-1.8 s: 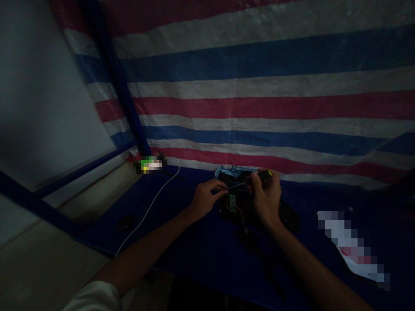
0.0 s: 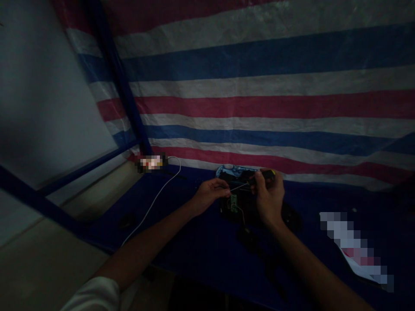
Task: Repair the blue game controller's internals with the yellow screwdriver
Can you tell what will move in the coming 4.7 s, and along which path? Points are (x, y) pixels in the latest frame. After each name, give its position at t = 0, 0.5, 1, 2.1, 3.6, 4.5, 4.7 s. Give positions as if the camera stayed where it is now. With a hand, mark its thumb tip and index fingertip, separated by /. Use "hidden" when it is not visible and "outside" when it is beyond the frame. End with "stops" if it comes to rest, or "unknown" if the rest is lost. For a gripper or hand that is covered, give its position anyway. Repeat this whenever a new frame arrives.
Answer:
yellow and black screwdriver: (257, 180) (255, 181) (255, 181) (257, 180) (255, 180) (242, 177) (240, 178)
left hand: (232, 191)/(228, 187) (232, 191)/(232, 190) (230, 188)/(228, 188) (229, 186)/(227, 184) (232, 191)/(229, 188) (229, 196)/(231, 193) (228, 198)/(230, 196)
right hand: (257, 170)/(262, 173) (254, 172)/(260, 173) (255, 172)/(261, 173) (258, 172)/(265, 172) (255, 171)/(261, 174) (238, 173)/(242, 170) (234, 174)/(239, 169)

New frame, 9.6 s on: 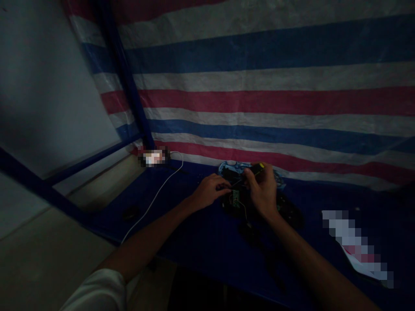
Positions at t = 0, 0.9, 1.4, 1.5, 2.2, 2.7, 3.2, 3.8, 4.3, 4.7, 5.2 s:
yellow and black screwdriver: (251, 174) (246, 174) (241, 176) (242, 176) (241, 176) (241, 175) (239, 175) stops
left hand: (231, 191)/(231, 189) (231, 192)/(232, 192) (230, 196)/(229, 195) (230, 197)/(229, 196) (228, 198)/(227, 194) (229, 197)/(228, 197) stops
right hand: (246, 169)/(253, 167) (241, 170)/(245, 167) (235, 175)/(239, 166) (235, 175)/(239, 166) (234, 175)/(238, 167) (233, 173)/(238, 171) (240, 170)/(234, 160) (241, 166)/(233, 160) (238, 167)/(232, 161) (235, 167)/(231, 166) (240, 164)/(235, 166)

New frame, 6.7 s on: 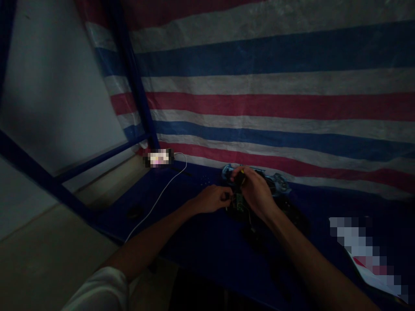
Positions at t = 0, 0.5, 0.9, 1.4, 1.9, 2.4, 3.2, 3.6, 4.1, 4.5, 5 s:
left hand: (231, 202)/(231, 201) (228, 199)/(229, 195) (228, 198)/(228, 192) (227, 198)/(229, 193) (227, 199)/(229, 195) stops
right hand: (244, 167)/(239, 172) (247, 168)/(239, 173) (242, 170)/(236, 171) (239, 172)/(233, 173) (240, 171)/(236, 176) (236, 176)/(238, 178) (231, 181)/(234, 179) (239, 177)/(236, 171) (239, 178)/(234, 172) (233, 181)/(237, 180) (242, 180)/(234, 166)

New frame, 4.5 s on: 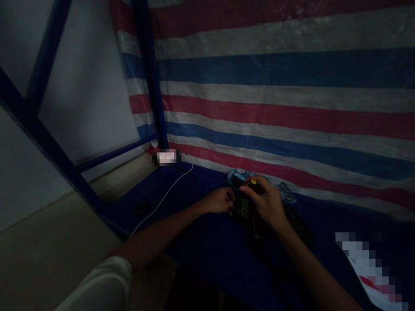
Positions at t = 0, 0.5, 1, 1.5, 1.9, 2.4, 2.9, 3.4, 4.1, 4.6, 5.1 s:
yellow and black screwdriver: (248, 187) (246, 187) (248, 188) (251, 189) (269, 185) (272, 185) (273, 185) (271, 185) (270, 185) (267, 184) (260, 182)
left hand: (231, 204)/(234, 200) (232, 204)/(234, 201) (231, 204)/(235, 201) (232, 205)/(236, 201) (207, 186)/(207, 187) (203, 197)/(205, 198) (242, 185)/(238, 184) (241, 188)/(238, 187) (240, 189)/(238, 187) (237, 187)/(236, 185) (235, 182)/(233, 180)
right hand: (240, 185)/(244, 184) (249, 185)/(242, 170) (241, 189)/(244, 182) (242, 188)/(250, 185) (265, 178)/(269, 179) (269, 177)/(272, 179) (280, 174)/(280, 179) (278, 174)/(279, 180) (277, 175)/(278, 179) (275, 174)/(273, 179) (270, 174)/(265, 177)

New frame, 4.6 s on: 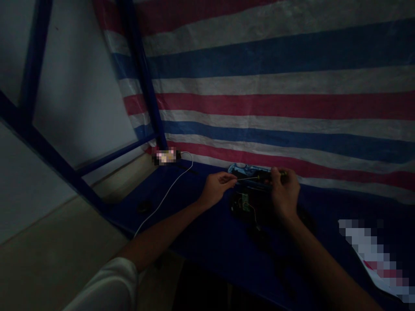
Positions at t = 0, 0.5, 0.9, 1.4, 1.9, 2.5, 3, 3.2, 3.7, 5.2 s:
yellow and black screwdriver: (267, 176) (259, 174) (256, 175) (257, 174) (255, 174) (260, 173) (254, 176) (253, 176) (250, 176) (246, 175)
left hand: (237, 181)/(236, 179) (234, 176)/(232, 175) (234, 176)/(232, 175) (236, 178)/(234, 176) (236, 180)/(234, 177) (229, 179)/(234, 179) (232, 190)/(236, 191) (233, 193)/(237, 193) (236, 199)/(237, 197) (237, 199)/(237, 198)
right hand: (273, 166)/(273, 171) (269, 166)/(265, 169) (268, 167)/(264, 174) (266, 167)/(263, 176) (260, 172)/(259, 167) (262, 164)/(262, 165) (252, 171)/(252, 167) (250, 172)/(251, 169) (246, 172)/(247, 169) (245, 162)/(244, 165)

